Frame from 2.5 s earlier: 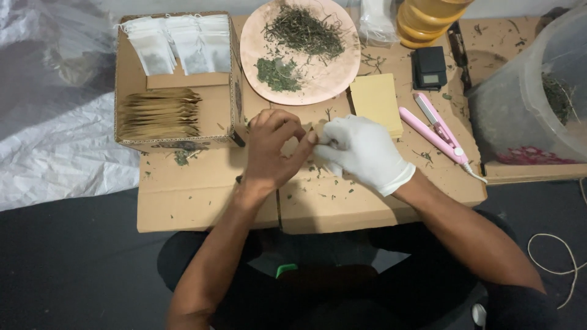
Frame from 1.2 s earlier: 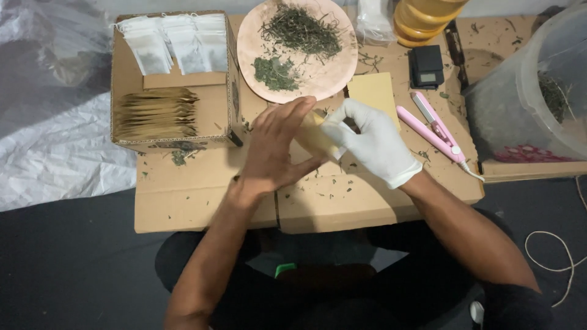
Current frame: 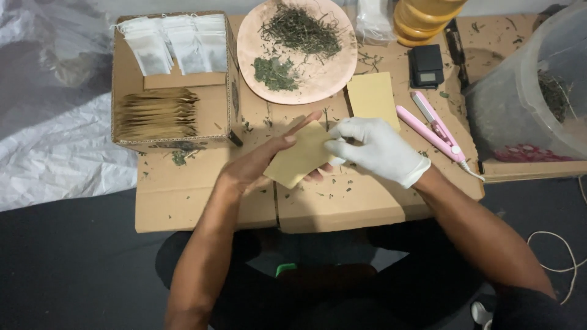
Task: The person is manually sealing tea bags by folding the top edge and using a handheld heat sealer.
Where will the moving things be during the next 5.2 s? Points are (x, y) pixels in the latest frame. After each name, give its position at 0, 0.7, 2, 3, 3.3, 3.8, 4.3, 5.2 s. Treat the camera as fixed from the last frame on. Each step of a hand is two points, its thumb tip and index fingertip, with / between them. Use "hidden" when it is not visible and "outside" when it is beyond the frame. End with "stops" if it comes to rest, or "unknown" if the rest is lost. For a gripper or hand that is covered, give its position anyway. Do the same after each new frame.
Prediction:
brown kraft paper pouch: (299, 154) (306, 135) (318, 150) (320, 156) (320, 155) (319, 153) (318, 151) (316, 146)
white tea bag: (337, 160) hidden (333, 174) (333, 185) (324, 187) hidden hidden (347, 130)
left hand: (296, 136)/(322, 108) (311, 130)/(303, 138) (326, 173)/(329, 119) (334, 178)/(336, 123) (335, 176)/(336, 123) (336, 177)/(336, 122) (329, 173)/(330, 122) (332, 172)/(321, 114)
right hand: (332, 153)/(326, 151) (314, 150)/(323, 144) (332, 155)/(337, 158) (336, 158)/(333, 159) (336, 160)/(340, 165) (332, 166)/(336, 168) (339, 158)/(337, 154) (355, 120)/(348, 110)

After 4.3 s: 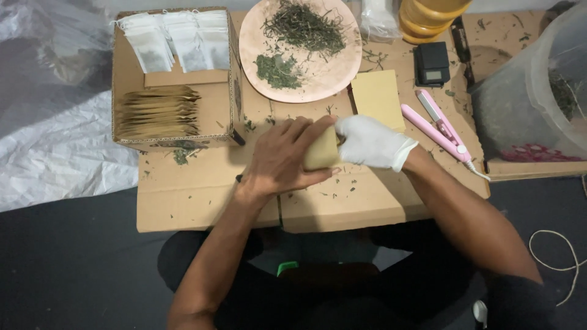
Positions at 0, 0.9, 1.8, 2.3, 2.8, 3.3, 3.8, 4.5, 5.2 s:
brown kraft paper pouch: (321, 149) (319, 145) (314, 135) (310, 131) (307, 132) (309, 136) (310, 124) (312, 138) (311, 147)
white tea bag: hidden (351, 129) (333, 123) (325, 121) (320, 122) (324, 132) hidden hidden hidden
left hand: (332, 172)/(334, 120) (336, 171)/(325, 112) (336, 157)/(311, 95) (333, 146)/(304, 99) (329, 143)/(301, 103) (325, 145)/(313, 113) (281, 137)/(290, 98) (305, 138)/(311, 118) (307, 147)/(321, 124)
right hand: (343, 157)/(340, 153) (359, 118)/(353, 109) (339, 116)/(326, 103) (327, 119)/(329, 116) (329, 129)/(321, 123) (326, 153)/(313, 149) (350, 131)/(343, 127) (340, 151)/(325, 144) (340, 169)/(321, 161)

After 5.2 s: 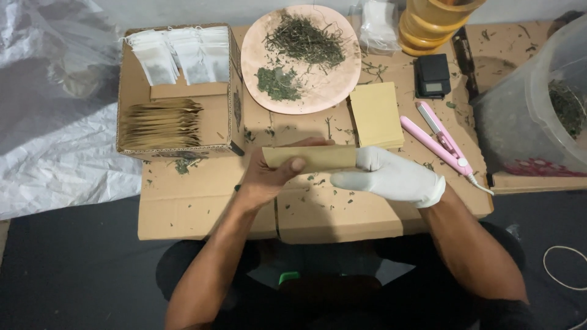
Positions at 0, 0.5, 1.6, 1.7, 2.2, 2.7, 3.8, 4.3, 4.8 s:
brown kraft paper pouch: (311, 158) (313, 153) (312, 131) (314, 131) (323, 141) (321, 157) (319, 132) (327, 159) (320, 167)
left hand: (305, 158)/(320, 136) (304, 146)/(326, 133) (284, 131)/(311, 116) (289, 136)/(313, 121) (319, 146)/(320, 149) (318, 148)/(313, 154) (309, 164)/(310, 124) (324, 156)/(325, 153) (305, 139)/(307, 140)
right hand: (341, 179)/(322, 171) (337, 169)/(320, 154) (318, 170)/(323, 149) (326, 161)/(324, 152) (331, 158)/(326, 150) (334, 154)/(327, 147) (317, 168)/(329, 154) (337, 149)/(347, 159) (335, 141)/(331, 143)

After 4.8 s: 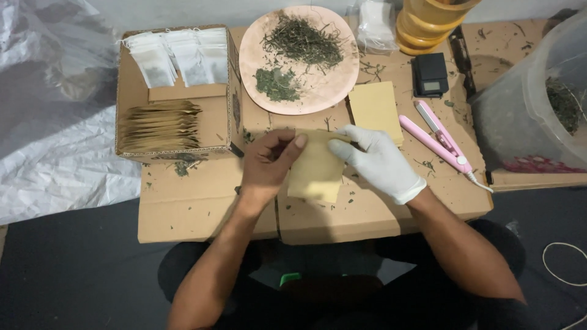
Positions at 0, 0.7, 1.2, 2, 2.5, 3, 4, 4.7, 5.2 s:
brown kraft paper pouch: (317, 166) (309, 140) (310, 138) (317, 146) (327, 157) (330, 159) (329, 160) (328, 159) (317, 161)
pink handheld heat sealer: (437, 138) (437, 138) (426, 129) (402, 156) (361, 148) (359, 146) (361, 140) (361, 138) (340, 145)
left hand: (302, 139)/(304, 139) (300, 142)/(304, 135) (300, 141)/(305, 136) (305, 146)/(306, 151) (324, 153)/(325, 158) (322, 155)/(326, 154) (321, 153)/(325, 154) (321, 154)/(321, 134) (298, 138)/(308, 138)
right hand: (332, 140)/(328, 142) (406, 124)/(429, 89) (417, 143)/(442, 136) (386, 170)/(386, 138) (351, 167)/(347, 132) (347, 160)/(343, 137) (345, 158)/(341, 136) (345, 157)/(339, 137) (329, 164)/(330, 142)

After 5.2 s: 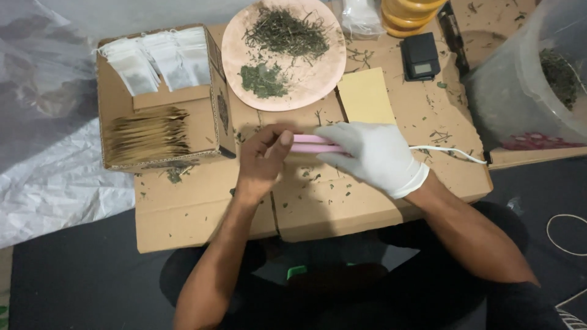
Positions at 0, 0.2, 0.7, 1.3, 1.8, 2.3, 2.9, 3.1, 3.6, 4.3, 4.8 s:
brown kraft paper pouch: (307, 156) (307, 157) (301, 149) (298, 151) (302, 149) (303, 150) (304, 150) (304, 150) (304, 147) (295, 153) (296, 153)
pink handheld heat sealer: (317, 145) (314, 145) (312, 145) (309, 148) (311, 144) (312, 144) (312, 144) (312, 144) (312, 143) (306, 148) (306, 148)
left hand: (287, 133)/(297, 132) (299, 139)/(299, 132) (312, 149)/(303, 135) (323, 155)/(303, 138) (302, 148)/(302, 129) (297, 148)/(302, 123) (292, 149)/(299, 117) (290, 150)/(297, 117) (298, 150)/(303, 129) (320, 151)/(298, 137) (323, 152)/(300, 137)
right hand: (320, 158)/(319, 135) (317, 156)/(316, 133) (316, 154)/(314, 133) (317, 160)/(313, 142) (317, 154)/(317, 133) (320, 156)/(318, 132) (319, 156)/(318, 133) (319, 157)/(320, 134) (318, 157)/(317, 133) (315, 158)/(320, 148) (314, 158)/(315, 146)

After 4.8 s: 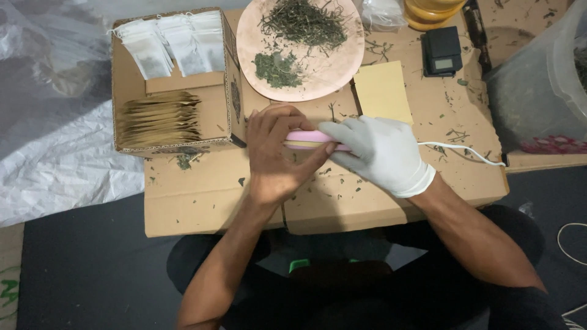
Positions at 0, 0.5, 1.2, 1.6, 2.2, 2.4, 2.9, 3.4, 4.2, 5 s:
brown kraft paper pouch: (306, 145) (311, 141) (316, 140) (317, 141) (310, 146) (306, 151) (314, 155) (309, 155) stops
pink handheld heat sealer: (317, 140) (322, 136) (324, 135) (324, 135) (318, 143) (315, 149) (318, 157) (315, 156) (316, 154) (316, 149)
left hand: (335, 145)/(312, 128) (314, 139)/(315, 122) (303, 136)/(311, 109) (300, 137)/(310, 112) (322, 153)/(308, 132) (321, 149)/(304, 141) (303, 152)/(302, 145) (298, 149)/(300, 143) (314, 152)/(310, 147) (310, 159)/(306, 144)
right hand: (325, 150)/(326, 138) (329, 147)/(329, 125) (331, 148)/(329, 123) (330, 150)/(331, 126) (324, 152)/(324, 134) (318, 157)/(322, 142) (320, 165)/(322, 148) (323, 166)/(322, 149) (317, 162)/(321, 146) (320, 160)/(323, 141)

